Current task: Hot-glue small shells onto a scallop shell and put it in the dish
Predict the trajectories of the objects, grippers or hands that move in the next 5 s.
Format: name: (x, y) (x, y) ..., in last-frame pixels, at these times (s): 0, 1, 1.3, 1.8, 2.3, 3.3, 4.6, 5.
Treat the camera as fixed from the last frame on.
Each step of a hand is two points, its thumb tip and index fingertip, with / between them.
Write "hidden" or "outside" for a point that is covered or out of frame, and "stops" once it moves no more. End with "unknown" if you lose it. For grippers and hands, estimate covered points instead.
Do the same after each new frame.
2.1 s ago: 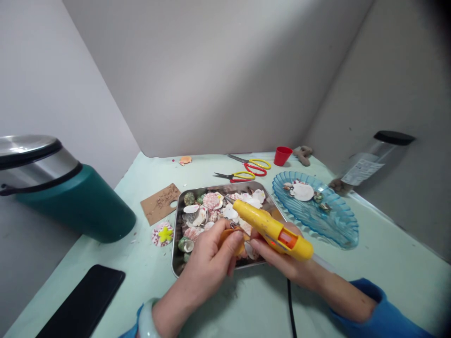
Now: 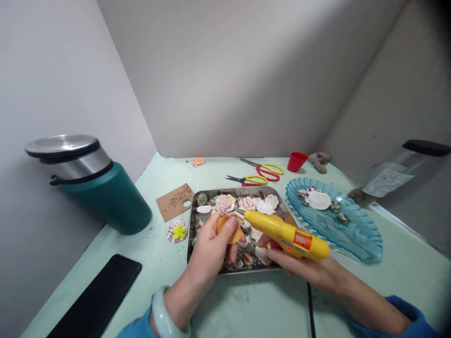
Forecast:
orange scallop shell: (230, 229) (230, 230) (229, 229) (227, 228) (220, 224) (223, 226) stops
left hand: (239, 216)/(235, 226) (237, 215)/(237, 224) (234, 215)/(235, 224) (233, 216)/(234, 225) (225, 209)/(225, 219) (229, 213)/(229, 222) stops

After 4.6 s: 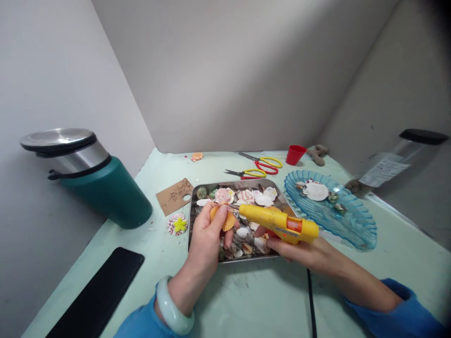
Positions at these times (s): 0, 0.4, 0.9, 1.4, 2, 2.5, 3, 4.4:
yellow hot glue gun: (279, 223) (280, 223) (279, 222) (279, 222) (278, 221) (278, 221) (281, 221) (250, 212)
right hand: (266, 239)/(255, 237) (267, 239)/(254, 236) (268, 239)/(256, 236) (268, 239)/(257, 238) (267, 240)/(257, 238) (268, 240)/(256, 236) (270, 240)/(260, 239) (249, 220)/(249, 231)

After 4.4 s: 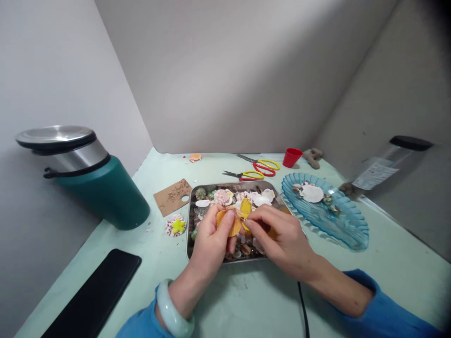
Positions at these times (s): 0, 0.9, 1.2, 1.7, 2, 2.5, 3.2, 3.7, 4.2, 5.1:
orange scallop shell: (230, 223) (234, 226) (234, 227) (235, 220) (242, 227) (251, 231) (250, 225) (241, 222) (239, 222) (238, 230)
left hand: (236, 210)/(233, 223) (241, 216)/(234, 229) (241, 216)/(235, 229) (239, 210)/(238, 217) (240, 211)/(235, 208) (246, 219)/(246, 216) (248, 218)/(241, 216) (242, 214)/(243, 214) (246, 218)/(246, 219) (246, 220)/(244, 231)
right hand: (249, 222)/(249, 233) (250, 223)/(262, 245) (250, 223)/(260, 244) (244, 227)/(250, 240) (254, 226)/(259, 237) (256, 219)/(257, 227) (255, 214)/(254, 220) (250, 222)/(253, 232) (254, 218)/(254, 230) (253, 227)/(260, 244)

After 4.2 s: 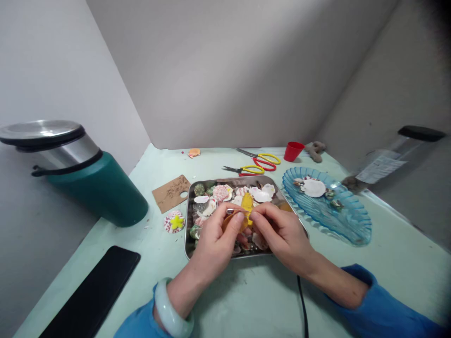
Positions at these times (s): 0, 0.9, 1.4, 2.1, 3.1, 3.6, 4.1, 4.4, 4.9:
yellow hot glue gun: (247, 208) (247, 208) (247, 208) (247, 208) (260, 214) (281, 204) (274, 213) stops
orange scallop shell: (237, 219) (236, 226) (236, 227) (238, 226) (218, 212) (220, 211) (218, 209) (216, 208) (221, 212)
left hand: (244, 214)/(245, 215) (245, 216)/(242, 228) (248, 216)/(244, 223) (248, 218)/(246, 224) (225, 204)/(220, 207) (228, 202)/(224, 206) (225, 201)/(222, 204) (225, 201)/(221, 205) (229, 205)/(227, 208)
right hand: (252, 214)/(252, 226) (251, 224)/(258, 241) (253, 222)/(261, 240) (253, 221)/(261, 239) (265, 220)/(262, 210) (269, 222)/(261, 214) (265, 233)/(257, 229) stops

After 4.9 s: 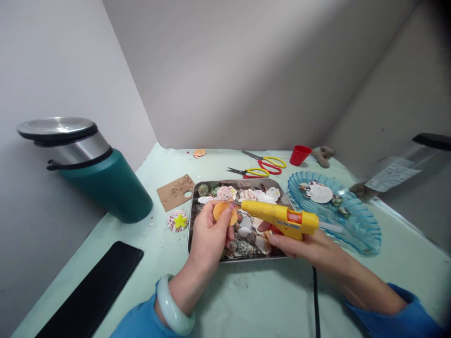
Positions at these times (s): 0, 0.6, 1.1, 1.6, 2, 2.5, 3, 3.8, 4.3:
left hand: (234, 206)/(231, 209) (238, 209)/(234, 212) (237, 207)/(232, 212) (235, 206)/(230, 211) (236, 207)/(231, 211) (235, 207)/(230, 211) (231, 205)/(228, 211) (223, 202)/(222, 207) (222, 201)/(222, 205)

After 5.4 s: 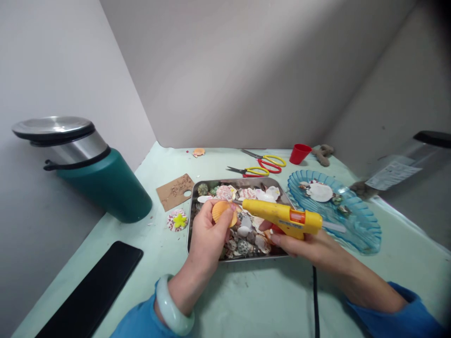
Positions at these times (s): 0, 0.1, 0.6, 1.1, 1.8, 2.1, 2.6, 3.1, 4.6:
orange scallop shell: (224, 213) (226, 214) (227, 216) (223, 215) (220, 215) (218, 214) (223, 216) (223, 215) (212, 209)
left hand: (236, 206)/(230, 208) (237, 206)/(231, 209) (238, 207)/(233, 213) (235, 205)/(230, 213) (228, 206)/(226, 213) (227, 204)/(225, 213) (232, 204)/(227, 215) (231, 204)/(227, 215) (223, 199)/(219, 207)

